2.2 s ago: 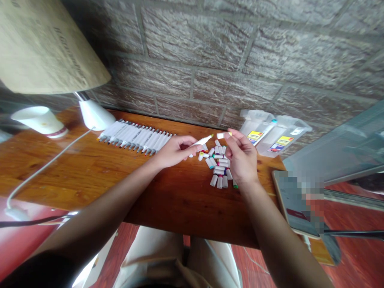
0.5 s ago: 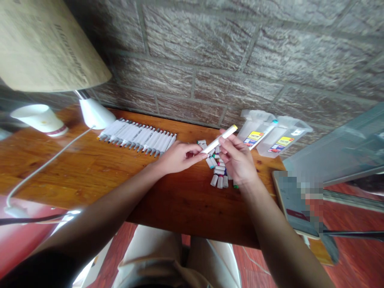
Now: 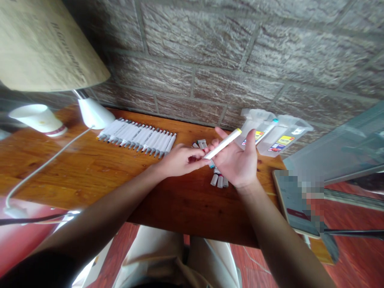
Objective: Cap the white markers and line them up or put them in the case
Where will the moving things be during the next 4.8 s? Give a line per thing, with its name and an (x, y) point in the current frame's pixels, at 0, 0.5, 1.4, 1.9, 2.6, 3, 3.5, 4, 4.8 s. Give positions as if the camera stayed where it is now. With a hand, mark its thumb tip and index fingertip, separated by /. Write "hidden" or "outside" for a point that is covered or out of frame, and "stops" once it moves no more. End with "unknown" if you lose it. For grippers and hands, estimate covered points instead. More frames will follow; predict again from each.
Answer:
white marker with yellow ends: (222, 145) (225, 155) (225, 163) (224, 162) (222, 150) (218, 146) stops
white and yellow marker cap: (235, 134) (245, 141) (245, 147) (242, 144) (240, 141) (237, 136) stops
left hand: (208, 163)/(204, 164) (206, 156)/(197, 164) (206, 156)/(196, 166) (208, 159)/(199, 172) (209, 164)/(202, 167) (206, 158)/(204, 160) (206, 156)/(206, 153) stops
right hand: (258, 126)/(215, 131) (265, 129)/(228, 143) (253, 133)/(235, 150) (250, 131)/(232, 149) (248, 130)/(231, 142) (243, 128)/(237, 132) (245, 126)/(234, 130) (249, 125)/(239, 130) (235, 130)/(229, 133)

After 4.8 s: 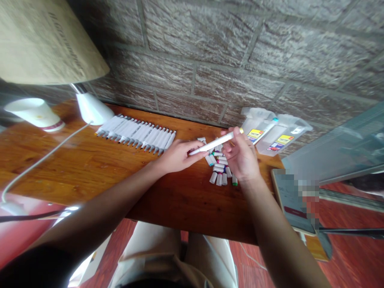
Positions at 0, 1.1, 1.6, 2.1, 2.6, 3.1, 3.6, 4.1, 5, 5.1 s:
white marker with yellow ends: (215, 143) (223, 150) (230, 153) (230, 161) (226, 150) (217, 146) (212, 143) (203, 144) (199, 145) (199, 145)
white and yellow marker cap: (237, 133) (244, 140) (249, 145) (253, 147) (243, 142) (231, 136) (230, 134) (218, 138) (213, 141) (213, 142)
left hand: (206, 155)/(205, 152) (210, 165)/(204, 165) (211, 167)/(200, 170) (209, 160)/(196, 168) (211, 165)/(202, 169) (210, 158)/(202, 163) (208, 153)/(206, 154) (206, 150)/(209, 146) (204, 150)/(205, 142) (204, 150)/(205, 142)
right hand: (235, 127)/(229, 131) (255, 128)/(219, 122) (258, 130)/(225, 125) (267, 129)/(241, 149) (256, 126)/(232, 145) (242, 125)/(233, 132) (238, 126)/(230, 129) (224, 132)/(214, 132) (218, 139)/(215, 136) (218, 139)/(215, 136)

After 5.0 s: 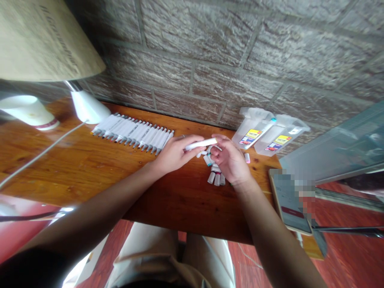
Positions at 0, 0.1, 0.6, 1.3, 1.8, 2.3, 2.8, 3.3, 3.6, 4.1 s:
white marker with yellow ends: (197, 145) (197, 145) (195, 144) (196, 143) (196, 146) (196, 146) (194, 146) (204, 159) (206, 167) (208, 169)
white and yellow marker cap: (211, 142) (211, 142) (208, 141) (211, 139) (209, 144) (208, 146) (206, 144) (219, 162) (220, 172) (220, 172)
left hand: (202, 150)/(203, 142) (202, 150)/(203, 142) (202, 148)/(204, 142) (201, 146)/(202, 141) (201, 151)/(205, 143) (203, 151)/(204, 145) (201, 150)/(203, 143) (206, 165)/(209, 158) (207, 173)/(209, 169) (209, 174)/(210, 169)
right hand: (217, 139)/(214, 136) (217, 139)/(214, 136) (212, 140)/(213, 136) (212, 142)/(213, 133) (213, 140)/(208, 136) (212, 143)/(212, 133) (210, 144)/(212, 138) (228, 128)/(216, 137) (232, 128)/(208, 143) (226, 132)/(209, 149)

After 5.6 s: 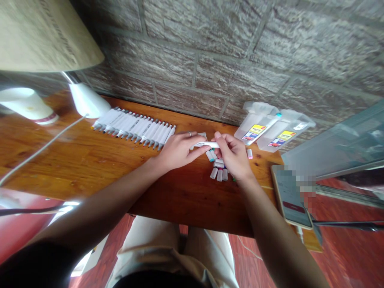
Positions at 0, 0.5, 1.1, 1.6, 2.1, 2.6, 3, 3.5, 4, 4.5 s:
white marker with yellow ends: (204, 144) (202, 143) (207, 144) (214, 144) (218, 143) (219, 142) (206, 129) (196, 144) (199, 144) (222, 132)
white and yellow marker cap: (217, 145) (215, 142) (224, 135) (232, 137) (238, 131) (238, 129) (225, 137) (194, 167) (195, 167) (217, 160)
left hand: (208, 149)/(206, 143) (207, 147)/(207, 143) (207, 151)/(205, 147) (208, 154)/(202, 153) (209, 158)/(200, 158) (211, 161)/(201, 160) (195, 116)/(188, 126) (207, 137)/(205, 127) (210, 148)/(210, 134) (196, 119)/(211, 131)
right hand: (215, 133)/(211, 144) (216, 133)/(214, 140) (208, 140)/(206, 141) (212, 141)/(212, 137) (237, 127)/(217, 136) (237, 124)/(219, 137) (223, 132)/(222, 132) (191, 162)/(187, 161) (192, 159)/(187, 159) (221, 142)/(208, 141)

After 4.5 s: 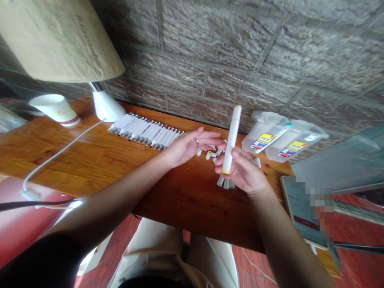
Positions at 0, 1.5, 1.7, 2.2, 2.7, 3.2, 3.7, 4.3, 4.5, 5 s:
white marker with yellow ends: (232, 140) (243, 146) (226, 144) (234, 137) (239, 140) (242, 138) (342, 81) (297, 103) (282, 112) (263, 130)
white and yellow marker cap: (226, 167) (228, 169) (218, 165) (223, 160) (218, 151) (219, 150) (283, 95) (285, 116) hidden hidden
left hand: (207, 127)/(221, 138) (221, 166)/(228, 153) (221, 163)/(224, 147) (223, 166)/(223, 162) (218, 157)/(217, 157) (217, 154)/(216, 156) (209, 149)/(210, 151) stops
right hand: (231, 150)/(217, 148) (234, 141)/(238, 160) (231, 138)/(217, 141) (229, 141)/(223, 135) (245, 134)/(243, 129) (253, 132)/(271, 118) (365, 74)/outside (312, 90)/(321, 78) (290, 103)/(289, 99) (272, 123)/(267, 119)

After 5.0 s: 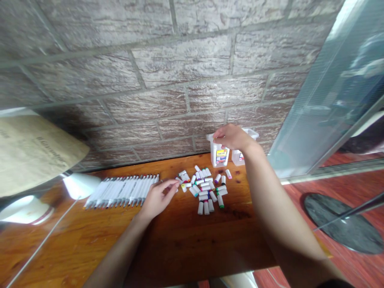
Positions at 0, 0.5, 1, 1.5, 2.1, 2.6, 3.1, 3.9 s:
uncapped white marker with grey tip: (156, 182) (156, 182) hidden hidden (156, 189) (171, 189) (179, 194) (182, 196)
left hand: (178, 185)/(180, 185) (176, 185)/(178, 184) (173, 181)/(175, 179) (167, 179)/(170, 178) (159, 184)/(156, 189) (174, 183)/(171, 192) (183, 197)/(181, 194) (183, 195)/(188, 195)
right hand: (217, 142)/(212, 141) (220, 136)/(215, 141) (213, 129)/(211, 131) (170, 159)/(178, 169) (183, 177)/(189, 188) (179, 181)/(179, 185) (179, 191)/(172, 186) (181, 188)/(176, 190)

